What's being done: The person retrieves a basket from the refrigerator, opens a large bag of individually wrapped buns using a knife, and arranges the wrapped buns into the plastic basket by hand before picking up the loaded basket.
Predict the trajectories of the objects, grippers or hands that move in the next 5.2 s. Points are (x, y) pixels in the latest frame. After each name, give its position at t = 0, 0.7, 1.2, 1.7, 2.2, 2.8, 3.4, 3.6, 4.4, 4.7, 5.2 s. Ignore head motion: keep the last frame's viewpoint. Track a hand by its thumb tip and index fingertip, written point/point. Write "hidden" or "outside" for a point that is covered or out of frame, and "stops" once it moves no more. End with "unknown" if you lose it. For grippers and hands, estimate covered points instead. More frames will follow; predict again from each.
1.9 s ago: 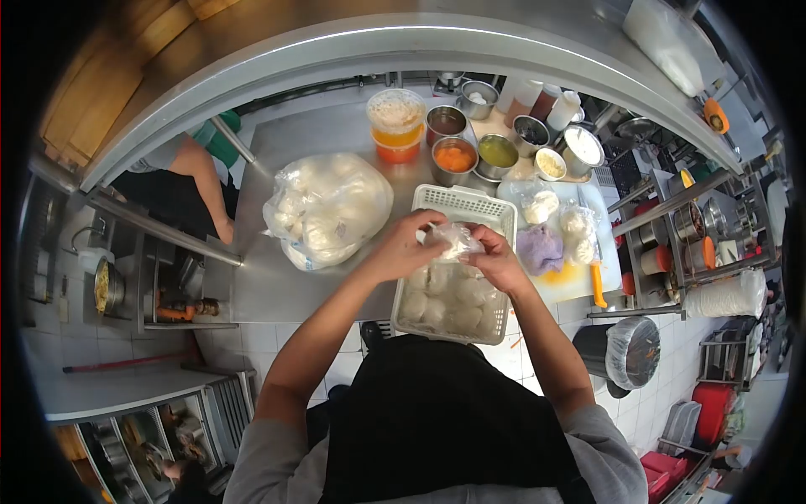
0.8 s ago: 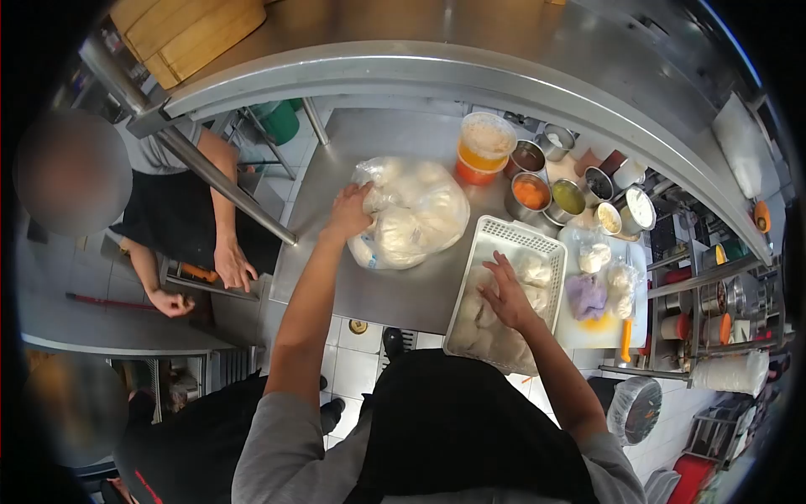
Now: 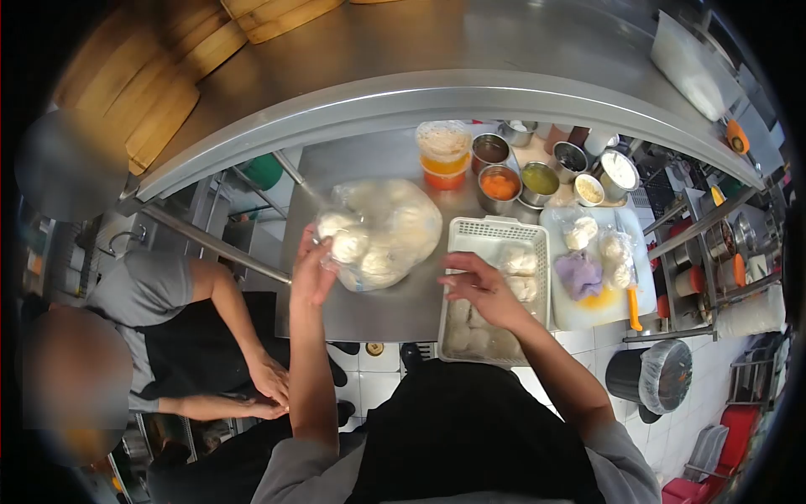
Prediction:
small packet of white buns: (341, 237) (532, 239) (524, 245) (529, 241) (532, 232) (521, 253) (530, 251) stops
small packet of white buns: hidden hidden hidden hidden hidden hidden hidden (399, 221) (465, 278) (486, 315) (475, 254)
left hand: (331, 240)/(323, 220) (523, 264)/(536, 228) (525, 219)/(517, 221) (523, 244)/(521, 225) (526, 277)/(530, 257) (512, 289)/(516, 267) (370, 219)/(363, 217) (343, 210)/(344, 211) (428, 271)/(450, 253) (469, 295)/(487, 281) (400, 246)/(404, 236)
right hand: (451, 286)/(445, 259) (531, 247)/(532, 220) (521, 281)/(527, 224) (536, 244)/(532, 230) (538, 247)/(544, 243) (535, 270)/(526, 262) (396, 244)/(389, 236) (410, 221)/(409, 208) (476, 309)/(475, 260) (496, 341)/(493, 301) (473, 254)/(476, 241)

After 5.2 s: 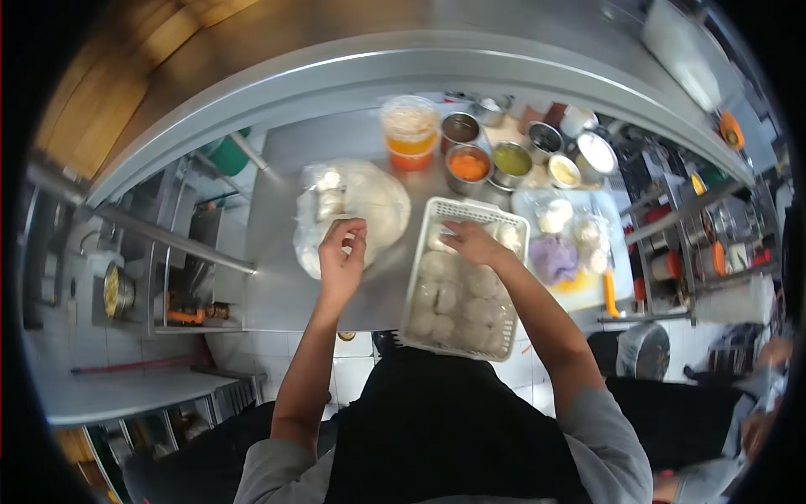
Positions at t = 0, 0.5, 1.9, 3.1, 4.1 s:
small packet of white buns: hidden (363, 210) (393, 203) (449, 272) (440, 224)
left hand: (362, 233)/(365, 222) (378, 217)/(358, 187) (363, 195)/(372, 184) (431, 270)/(433, 252) (446, 271)/(449, 248)
right hand: (441, 238)/(444, 224) (428, 226)/(434, 204) (407, 209)/(407, 164) (470, 304)/(468, 278) (449, 232)/(446, 214)

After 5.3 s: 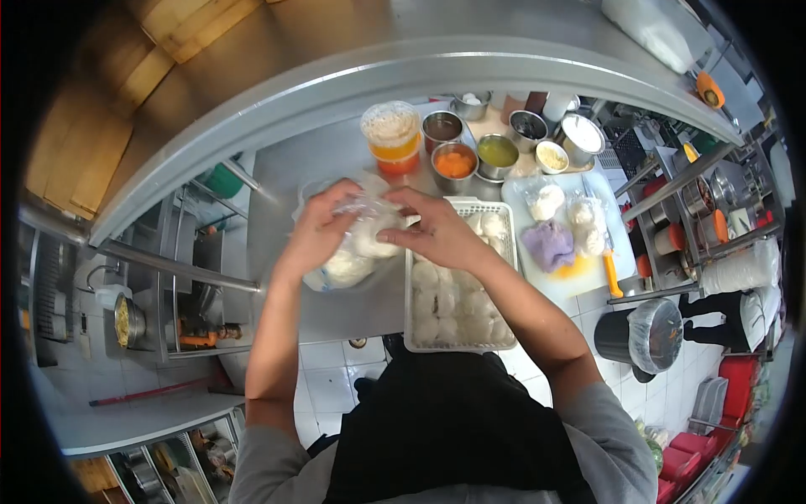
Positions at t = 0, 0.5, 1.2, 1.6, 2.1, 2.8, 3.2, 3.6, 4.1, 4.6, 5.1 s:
small packet of white buns: (373, 231) (447, 272) (489, 298) (495, 316) (487, 315) stops
small packet of white buns: (323, 216) (323, 216) (323, 216) (323, 216) (323, 216) (305, 204) (343, 254) (423, 260) (429, 306) (425, 321) (435, 320)
left hand: (356, 214)/(363, 195) (436, 271)/(435, 264) (478, 303)/(483, 297) (484, 326)/(489, 319) (396, 254)/(401, 239) (313, 218)/(307, 191) (315, 259)/(350, 225) (395, 262)/(408, 253) (416, 310)/(411, 293) (403, 326)/(408, 306) (336, 288)/(321, 263)
right hand: (385, 235)/(386, 204) (460, 285)/(464, 277) (505, 319)/(511, 310) (518, 325)/(513, 302) (505, 331)/(509, 316) (478, 308)/(477, 291) (391, 279)/(387, 224) (426, 276)/(430, 244) (451, 319)/(446, 305) (446, 336)/(440, 328) (358, 260)/(347, 242)

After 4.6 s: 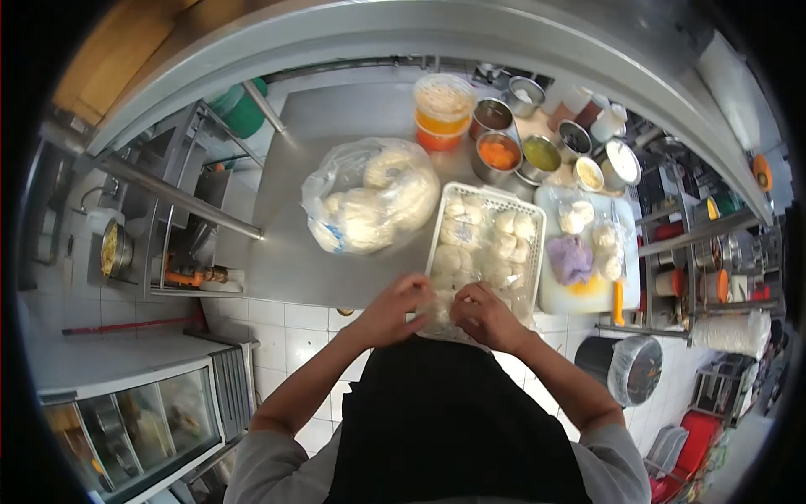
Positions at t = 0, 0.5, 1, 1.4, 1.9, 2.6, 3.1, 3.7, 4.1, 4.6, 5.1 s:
small packet of white buns: (576, 215) (576, 215) (576, 215) (576, 215) (583, 202) (546, 252) (557, 223) (585, 239) (554, 264) (503, 287) (514, 290)
left hand: (420, 308)/(432, 289) (355, 253)/(344, 223) (358, 219)/(352, 205) (492, 232)/(499, 218) (529, 232)/(525, 210) (550, 245)/(554, 222) (556, 224)/(554, 209) (523, 302)/(530, 273) (498, 350)/(517, 319) (507, 306)/(517, 284) (522, 290)/(529, 268)
right hand: (461, 327)/(459, 318) (395, 229)/(387, 207) (465, 213)/(462, 185) (595, 223)/(615, 205) (588, 208)/(594, 205) (561, 251)/(558, 241) (577, 232)/(580, 215) (603, 244)/(603, 230) (567, 268)/(568, 254) (511, 307)/(513, 286) (600, 264)/(619, 257)

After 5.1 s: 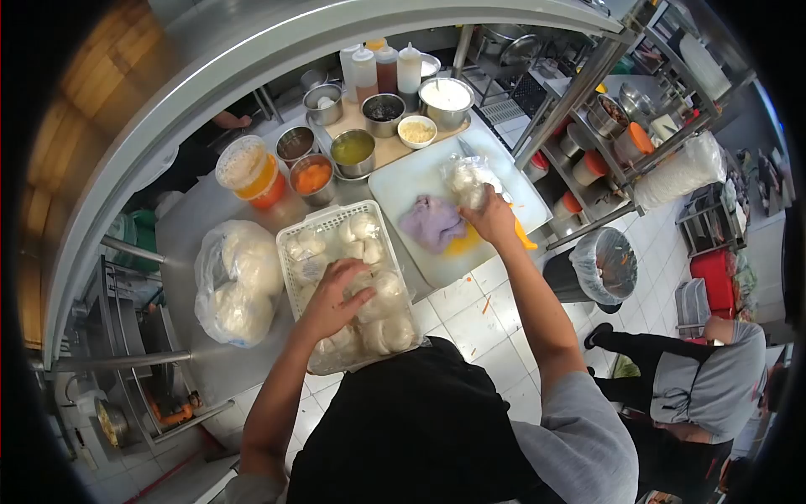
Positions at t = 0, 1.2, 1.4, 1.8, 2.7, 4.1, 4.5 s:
small packet of white buns: (476, 193) (315, 297) (325, 315) (327, 307) stops
small packet of white buns: (465, 173) (465, 173) (465, 173) (445, 175) (420, 214) (310, 290) (305, 279)
left hand: (370, 294)/(367, 269) (300, 313)/(296, 293) (312, 334)/(300, 305) (325, 333)/(314, 307) (373, 233)/(377, 211) (278, 296)/(271, 273) (245, 296)/(228, 280)
right hand: (466, 209)/(486, 188) (324, 311)/(323, 302) (334, 331)/(321, 326) (426, 195)/(425, 168) (427, 235)/(417, 189) (307, 328)/(298, 273) (280, 291)/(264, 263)

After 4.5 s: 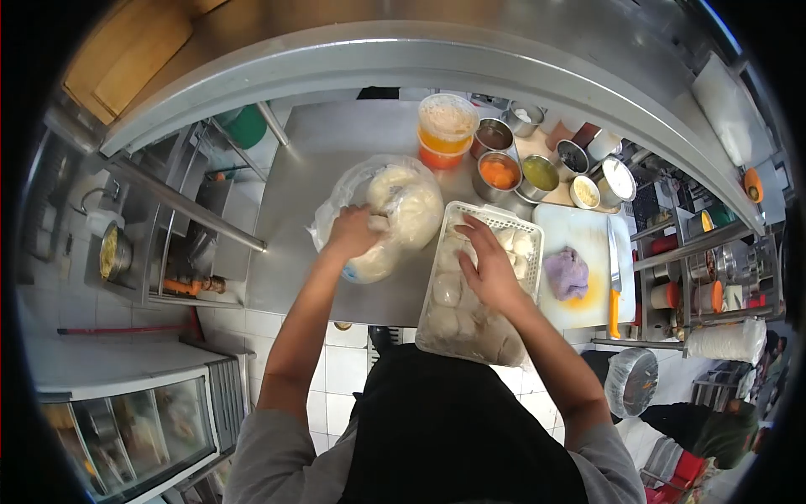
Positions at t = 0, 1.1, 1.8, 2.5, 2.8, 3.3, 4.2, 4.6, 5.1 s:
large wrapped white bun: (414, 214) (525, 245) (498, 246) stops
large wrapped white bun: (373, 256) (373, 256) (377, 242) (385, 220) (518, 300) (495, 307) stops
large wrapped white bun: (392, 188) (392, 188) (392, 188) (392, 188) (392, 188) (392, 188) (400, 194) (402, 195) (477, 230)
left hand: (381, 234)/(368, 208) (476, 300)/(472, 268) (411, 230)/(405, 207) (381, 228)/(372, 187) (484, 288)/(485, 237) (452, 325)/(469, 290) (407, 198)/(379, 175) (400, 194)/(382, 158) (467, 211)/(456, 178)
right hand: (458, 258)/(460, 225) (526, 225)/(545, 212) (493, 238)/(518, 212) (487, 270)/(505, 213) (523, 316)/(550, 274) (482, 323)/(520, 295) (484, 322)/(502, 300) (501, 337)/(521, 318) (519, 313)/(563, 254)

